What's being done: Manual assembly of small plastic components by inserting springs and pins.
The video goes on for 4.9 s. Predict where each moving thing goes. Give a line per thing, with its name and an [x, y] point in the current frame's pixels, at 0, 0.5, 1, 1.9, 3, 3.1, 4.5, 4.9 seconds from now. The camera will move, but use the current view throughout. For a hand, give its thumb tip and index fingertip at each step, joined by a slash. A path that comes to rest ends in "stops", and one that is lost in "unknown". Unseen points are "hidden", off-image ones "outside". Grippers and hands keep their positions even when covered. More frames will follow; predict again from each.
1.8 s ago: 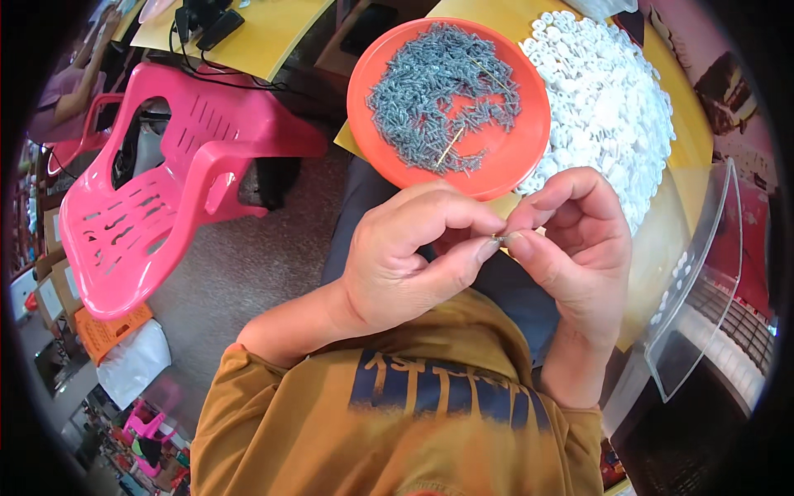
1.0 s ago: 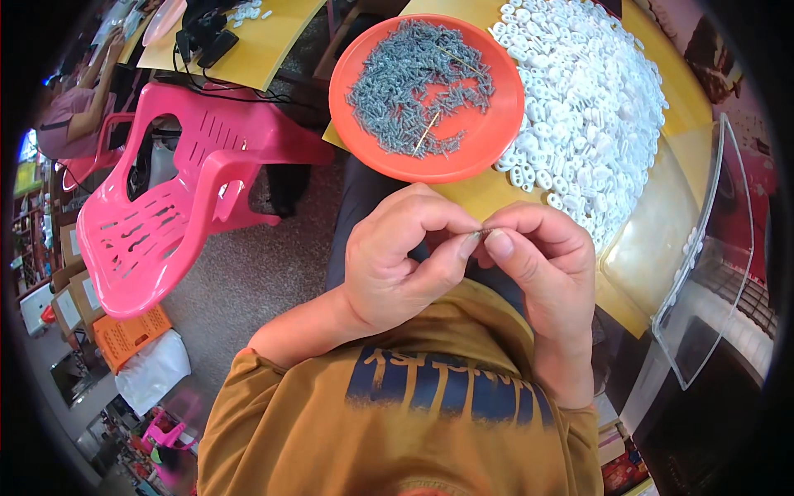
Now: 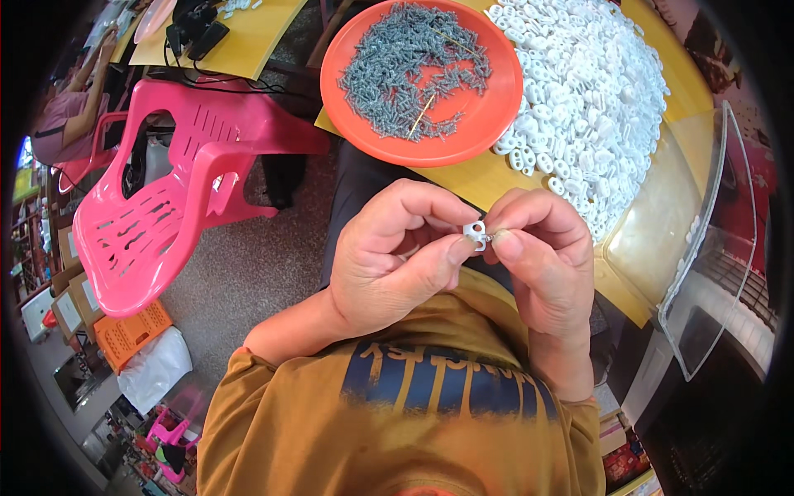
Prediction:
small white two-hole plastic plunger: [474, 236] [475, 233] [483, 238] [457, 248] [462, 225] [461, 224] [545, 276] [543, 275]
small metal coil spring: [486, 237] [488, 233] [488, 236] [465, 251] [472, 226] [471, 225] [555, 275] [552, 273]
white oval plastic cord-lock housing: hidden hidden hidden hidden [598, 181] [598, 181] [567, 268] [565, 267]
left hand: [463, 246]/[467, 214] [465, 247]/[468, 212] [466, 247]/[474, 232] [448, 257]/[457, 241] [453, 226]/[455, 215] [452, 226]/[455, 215] [534, 280]/[549, 258] [532, 275]/[548, 261]
right hand: [503, 240]/[502, 229] [500, 236]/[500, 226] [495, 244]/[495, 239] [479, 260]/[475, 258] [596, 193]/[608, 181] [597, 193]/[608, 180] [553, 293]/[565, 240] [546, 283]/[568, 243]

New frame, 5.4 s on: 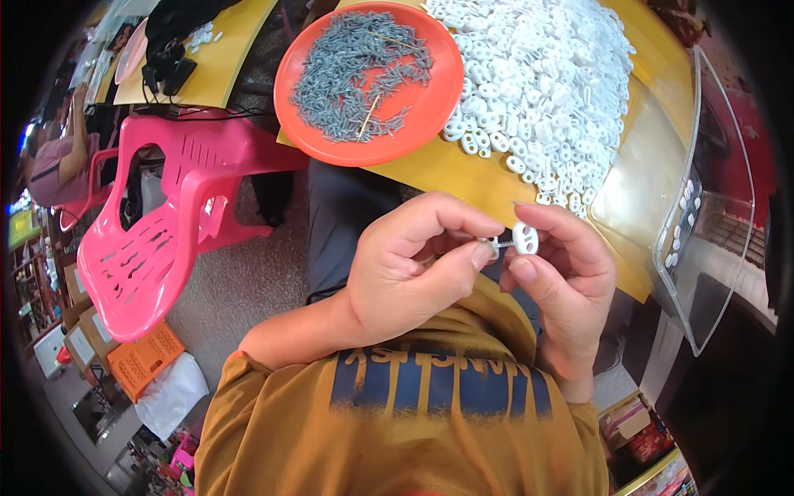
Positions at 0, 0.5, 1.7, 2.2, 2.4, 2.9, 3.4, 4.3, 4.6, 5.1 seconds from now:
small white two-hole plastic plunger: [493, 248] [491, 248] [500, 268] [502, 276] [501, 274] [503, 280] [513, 305] [517, 309] [516, 300] [515, 296]
white oval plastic cord-lock housing: [525, 239] [519, 240] [519, 260] [517, 267] [517, 267] [517, 272] [521, 297] [527, 305] [526, 297] [523, 286]
left hand: [480, 254]/[494, 231] [481, 251]/[496, 231] [488, 282]/[489, 251] [489, 286]/[494, 241] [487, 283]/[498, 240] [485, 293]/[505, 247] [497, 314]/[506, 287] [502, 319]/[508, 299] [504, 308]/[506, 295] [502, 303]/[502, 280]
right hand: [511, 268]/[514, 209] [507, 263]/[516, 212] [515, 279]/[520, 230] [518, 286]/[517, 236] [518, 286]/[517, 233] [508, 298]/[513, 232] [518, 314]/[512, 256] [531, 327]/[514, 275] [533, 316]/[515, 271] [533, 307]/[514, 256]

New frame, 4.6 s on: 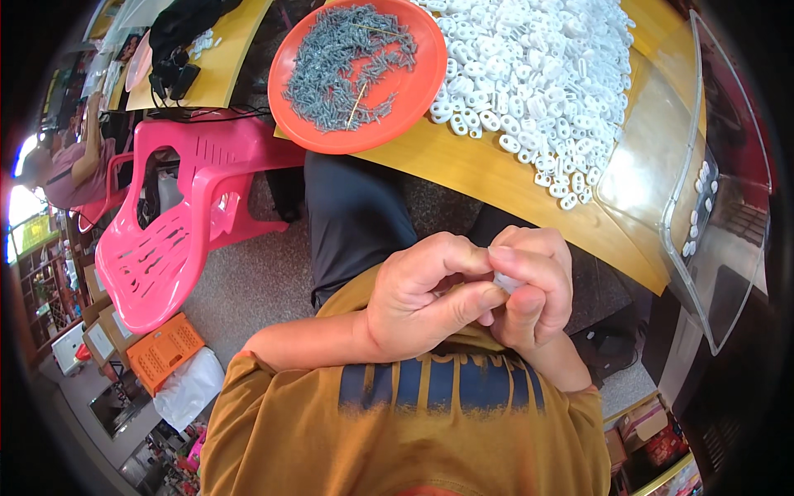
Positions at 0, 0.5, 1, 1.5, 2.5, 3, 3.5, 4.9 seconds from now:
small white two-hole plastic plunger: [502, 285] [502, 280] [500, 287] [500, 286] [490, 275] [472, 283] [474, 280] [475, 288]
white oval plastic cord-lock housing: [509, 280] [505, 269] [505, 275] [503, 279] [498, 267] [481, 273] [482, 267] [487, 269]
left hand: [490, 294]/[491, 279] [488, 288]/[487, 263] [486, 299]/[491, 270] [484, 295]/[485, 277] [477, 280]/[484, 243] [465, 291]/[457, 250] [460, 283]/[450, 247] [461, 290]/[455, 254]
right hand: [518, 302]/[496, 251] [517, 292]/[495, 235] [517, 297]/[495, 242] [511, 293]/[495, 249] [503, 279]/[498, 233] [488, 287]/[479, 247] [494, 278]/[474, 241] [501, 280]/[479, 246]

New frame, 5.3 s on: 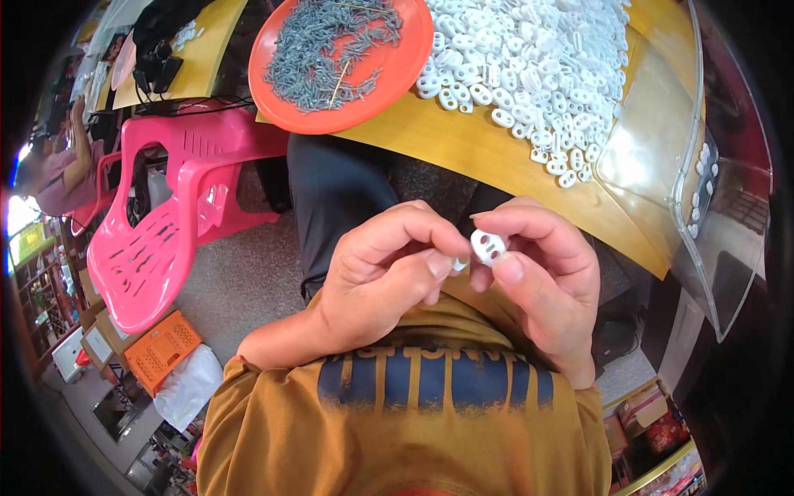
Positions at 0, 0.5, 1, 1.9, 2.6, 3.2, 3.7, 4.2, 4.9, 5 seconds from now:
small white two-hole plastic plunger: [458, 265] hidden hidden hidden hidden [414, 252] [415, 246] [418, 244] [418, 230] [416, 230]
small metal coil spring: hidden hidden hidden [413, 243] [450, 235] [434, 250] [430, 244] [432, 237] [434, 229] [431, 229]
white oval plastic cord-lock housing: [488, 247] [457, 243] [416, 232] [445, 211] [480, 235] [475, 239] [470, 242] [470, 243] [465, 235] [459, 231]
left hand: [441, 262]/[458, 254] [431, 262]/[436, 250] [401, 250]/[412, 241] [395, 246]/[397, 243] [411, 255]/[410, 235] [416, 273]/[404, 236] [415, 264]/[403, 239] [416, 259]/[409, 238] [412, 240]/[410, 223] [409, 239]/[407, 222]
right hand: [501, 263]/[478, 220] [462, 264]/[448, 227] [426, 248]/[401, 216] [458, 224]/[434, 188] [447, 242]/[447, 229] [446, 249]/[439, 241] [441, 248]/[438, 241] [438, 244]/[439, 240] [444, 244]/[436, 218] [451, 241]/[440, 212]

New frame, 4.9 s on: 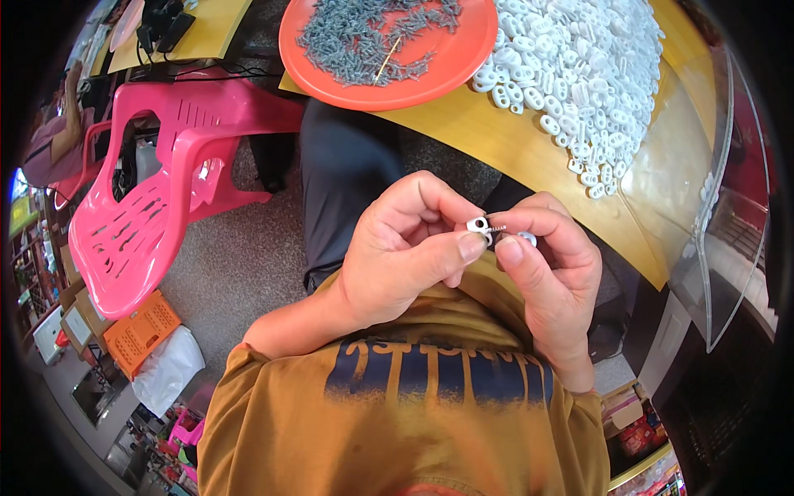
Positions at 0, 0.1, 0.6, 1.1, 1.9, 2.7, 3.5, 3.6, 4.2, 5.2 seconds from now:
small white two-hole plastic plunger: [479, 229] [478, 229] [484, 242] [483, 248] [484, 248] [486, 253] [488, 258] [487, 258] [462, 242] hidden
small metal coil spring: [496, 229] [494, 229] [502, 241] [502, 244] [500, 245] hidden [500, 253] [499, 254] [491, 247] hidden
white oval plastic cord-lock housing: [526, 239] [520, 234] [528, 230] [524, 233] [519, 235] [508, 244] [512, 244] [511, 244] [508, 231] [391, 25]
left hand: [473, 239]/[470, 220] [470, 238]/[467, 219] [480, 261]/[497, 225] [485, 261]/[497, 234] [484, 262]/[489, 232] [489, 265]/[479, 231] [489, 274]/[478, 239] [489, 274]/[477, 239] [475, 258]/[489, 238] [389, 62]/[388, 56]
right hand: [503, 246]/[497, 219] [511, 244]/[502, 212] [543, 243]/[520, 193] [533, 247]/[518, 198] [517, 252]/[514, 208] [510, 260]/[516, 225] [516, 260]/[519, 228] [516, 260]/[519, 228] [513, 247]/[518, 213] [399, 46]/[384, 7]

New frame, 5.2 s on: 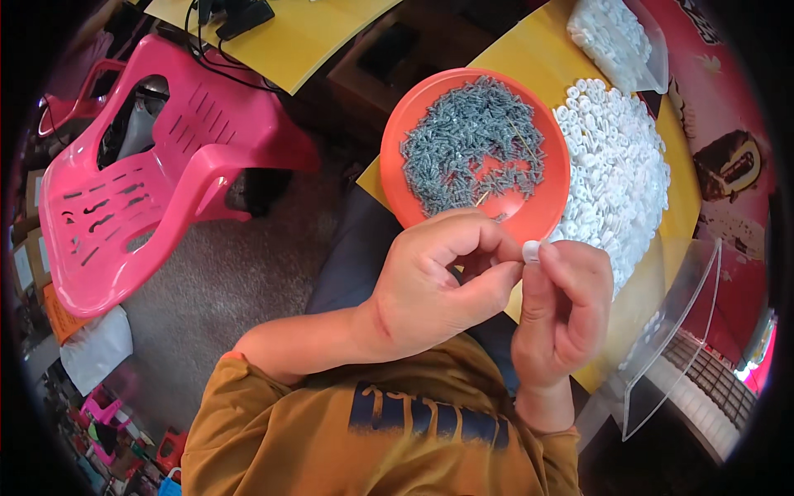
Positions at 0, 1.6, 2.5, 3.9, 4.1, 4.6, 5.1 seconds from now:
small white two-hole plastic plunger: hidden hidden [521, 335] [512, 327] [511, 329] [509, 325] [508, 331]
small metal coil spring: hidden [545, 262] [529, 335] [523, 331] stops
left hand: [510, 271]/[510, 263] [504, 269]/[513, 262] [510, 347]/[516, 326] [497, 335]/[508, 315] [496, 336]/[508, 322] [495, 335]/[505, 322] [495, 340]/[502, 319]
right hand: [523, 262]/[542, 246] [554, 267]/[548, 253] [544, 340]/[536, 330] [534, 339]/[530, 325] [526, 333]/[524, 328] [518, 332]/[519, 328] [525, 342]/[520, 326]

